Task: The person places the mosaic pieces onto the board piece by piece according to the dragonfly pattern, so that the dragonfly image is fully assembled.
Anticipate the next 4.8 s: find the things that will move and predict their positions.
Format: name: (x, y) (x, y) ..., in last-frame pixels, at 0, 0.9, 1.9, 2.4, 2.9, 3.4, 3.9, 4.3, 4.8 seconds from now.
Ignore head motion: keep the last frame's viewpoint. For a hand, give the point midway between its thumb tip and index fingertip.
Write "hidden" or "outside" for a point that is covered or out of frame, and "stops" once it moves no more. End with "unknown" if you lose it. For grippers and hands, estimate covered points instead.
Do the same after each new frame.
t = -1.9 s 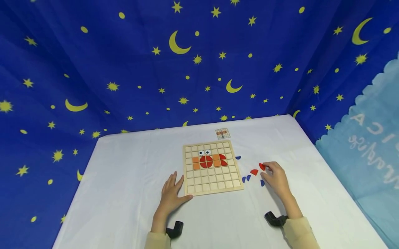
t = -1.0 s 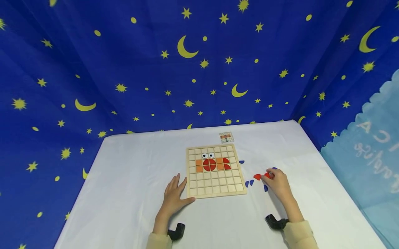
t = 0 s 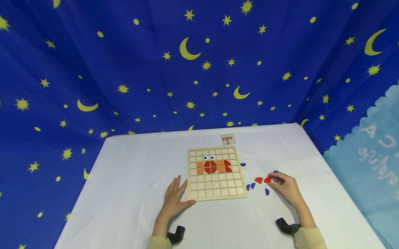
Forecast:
red quarter-circle piece: (267, 181) (227, 162) (194, 163) stops
red quarter-circle piece: (259, 181) (259, 181) (259, 181) (259, 181) (259, 181) (258, 181) (258, 181) (255, 176) (215, 170)
right hand: (268, 180) (227, 161) (192, 162) (191, 164) (198, 161) (246, 172) (258, 180) (255, 176) (216, 170)

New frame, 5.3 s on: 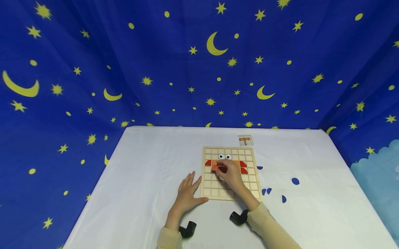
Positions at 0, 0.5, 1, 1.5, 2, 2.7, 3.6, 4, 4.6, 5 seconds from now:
blue semicircle piece: (260, 167) (260, 167) (260, 167) (260, 167) (260, 167) (263, 167) (262, 166) (262, 166) (257, 165) (234, 176)
right hand: (215, 166) (208, 168) (208, 167) (221, 162) (257, 164) (260, 165) (259, 165) (259, 165) (253, 164) (231, 175)

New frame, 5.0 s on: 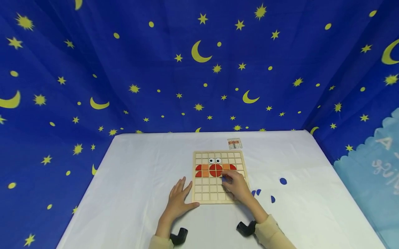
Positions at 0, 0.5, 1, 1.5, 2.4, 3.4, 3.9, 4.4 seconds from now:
blue semicircle piece: (282, 183) (282, 183) (282, 183) (282, 183) (282, 183) (279, 186) (277, 186) (257, 178)
right hand: (220, 178) (216, 181) (215, 181) (239, 174) (277, 179) (278, 185) (277, 185) (256, 178)

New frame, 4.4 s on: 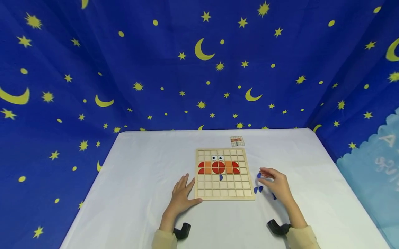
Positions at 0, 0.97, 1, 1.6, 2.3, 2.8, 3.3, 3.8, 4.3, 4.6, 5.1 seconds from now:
blue semicircle piece: (259, 176) (217, 177) stops
blue semicircle piece: (280, 176) (280, 176) (280, 176) (280, 176) (280, 176) (273, 176) (271, 176) (252, 177) (224, 183) stops
right hand: (258, 175) (215, 176) (215, 176) (214, 176) (270, 173) (271, 177) (269, 176) (248, 177) (220, 183) stops

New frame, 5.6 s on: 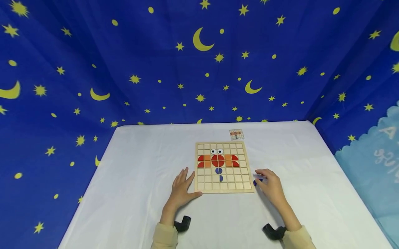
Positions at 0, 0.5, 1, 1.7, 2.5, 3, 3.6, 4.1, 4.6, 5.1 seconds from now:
blue semicircle piece: (261, 181) (260, 181) (248, 177) (221, 178) (217, 178) stops
blue semicircle piece: (255, 183) (255, 183) (255, 183) (255, 183) (255, 183) (256, 183) (256, 182) (258, 180) (233, 184) (217, 185)
right hand: (254, 176) (258, 181) (247, 176) (220, 179) (215, 182) (231, 176) (254, 180) (254, 180) (230, 183) (213, 187)

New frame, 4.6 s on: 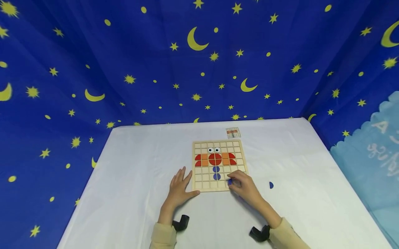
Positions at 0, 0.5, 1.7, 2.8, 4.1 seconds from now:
blue semicircle piece: (230, 182) (215, 184) stops
blue semicircle piece: (271, 185) (271, 185) (271, 185) (259, 184) (220, 184)
right hand: (227, 181) (210, 186) (235, 178) (254, 184) (218, 185)

